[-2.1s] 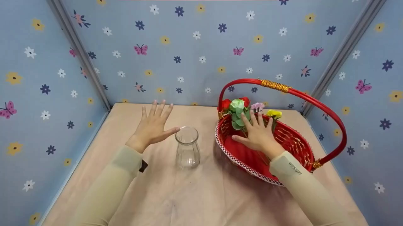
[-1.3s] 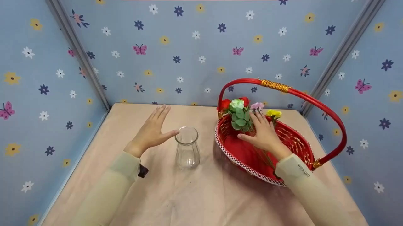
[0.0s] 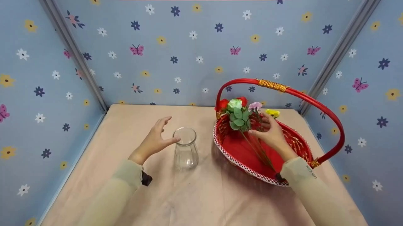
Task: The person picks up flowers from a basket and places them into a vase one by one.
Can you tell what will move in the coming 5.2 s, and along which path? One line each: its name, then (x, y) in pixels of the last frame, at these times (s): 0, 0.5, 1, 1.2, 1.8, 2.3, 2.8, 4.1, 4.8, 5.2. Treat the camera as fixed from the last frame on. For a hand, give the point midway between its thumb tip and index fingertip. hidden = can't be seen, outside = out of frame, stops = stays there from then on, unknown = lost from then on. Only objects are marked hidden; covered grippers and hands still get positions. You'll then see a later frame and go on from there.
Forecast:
left hand: (172, 125) (173, 132) (175, 137) (176, 138) (178, 144) (178, 147) stops
right hand: (252, 117) (256, 121) (261, 122) (262, 122) (265, 122) (266, 124) (268, 127) (267, 131) (265, 137) (266, 136)

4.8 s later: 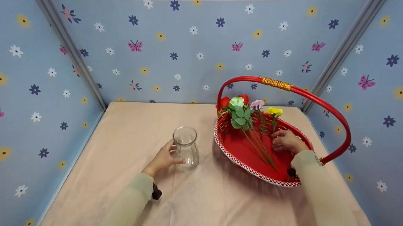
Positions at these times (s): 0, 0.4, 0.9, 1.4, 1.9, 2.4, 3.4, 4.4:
yellow carnation: (275, 114) (276, 113) (279, 106) (279, 102) (271, 102) (259, 102) (239, 101) (221, 93)
right hand: (268, 135) (268, 135) (270, 130) (270, 128) (265, 128) (257, 128) (242, 129) (226, 123)

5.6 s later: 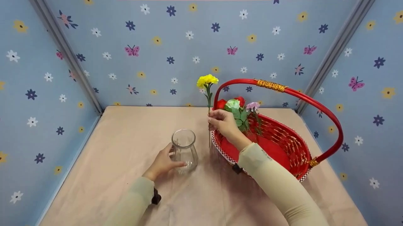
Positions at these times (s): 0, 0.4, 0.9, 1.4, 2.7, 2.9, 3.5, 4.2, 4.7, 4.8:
yellow carnation: (208, 84) (206, 82) (209, 79) (201, 84) (178, 100) (177, 103) (175, 126) stops
right hand: (203, 116) (198, 113) (194, 110) (191, 115) (181, 128) (181, 130) (184, 130) (196, 126) (206, 125) (208, 124)

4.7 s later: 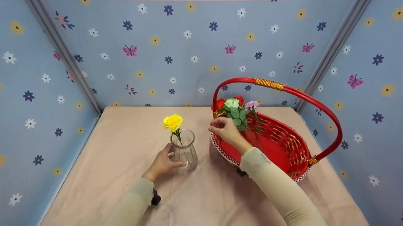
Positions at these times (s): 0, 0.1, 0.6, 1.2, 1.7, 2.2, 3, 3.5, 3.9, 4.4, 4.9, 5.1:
right hand: (205, 124) (207, 124) (218, 122) (232, 120) (242, 121) (250, 121) (257, 122) (259, 127) (258, 130) (257, 135) (256, 138) (255, 138)

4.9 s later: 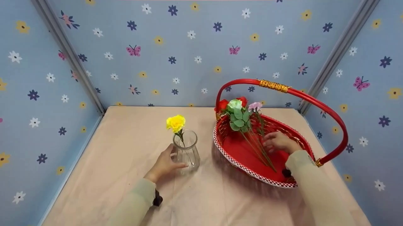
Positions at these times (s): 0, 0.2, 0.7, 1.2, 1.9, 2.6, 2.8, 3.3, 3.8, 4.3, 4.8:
pink carnation: (256, 108) (256, 108) (255, 108) (256, 107) (261, 99) (257, 94) (255, 93) (250, 93) (242, 94) (234, 95) (225, 95)
right hand: (259, 139) (258, 140) (258, 139) (259, 138) (261, 132) (258, 130) (256, 130) (252, 132) (248, 134) (243, 136) (236, 138)

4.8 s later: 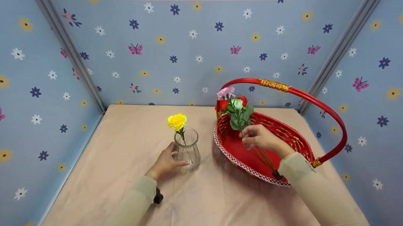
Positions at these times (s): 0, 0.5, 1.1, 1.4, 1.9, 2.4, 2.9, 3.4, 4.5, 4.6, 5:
pink carnation: (227, 94) (223, 95) (208, 94) (207, 90) (213, 81) (217, 73) (217, 63) (209, 66) (188, 90) (187, 91) (182, 101)
right hand: (236, 137) (228, 138) (220, 137) (217, 134) (208, 126) (203, 116) (198, 109) (193, 114) (188, 134) stops

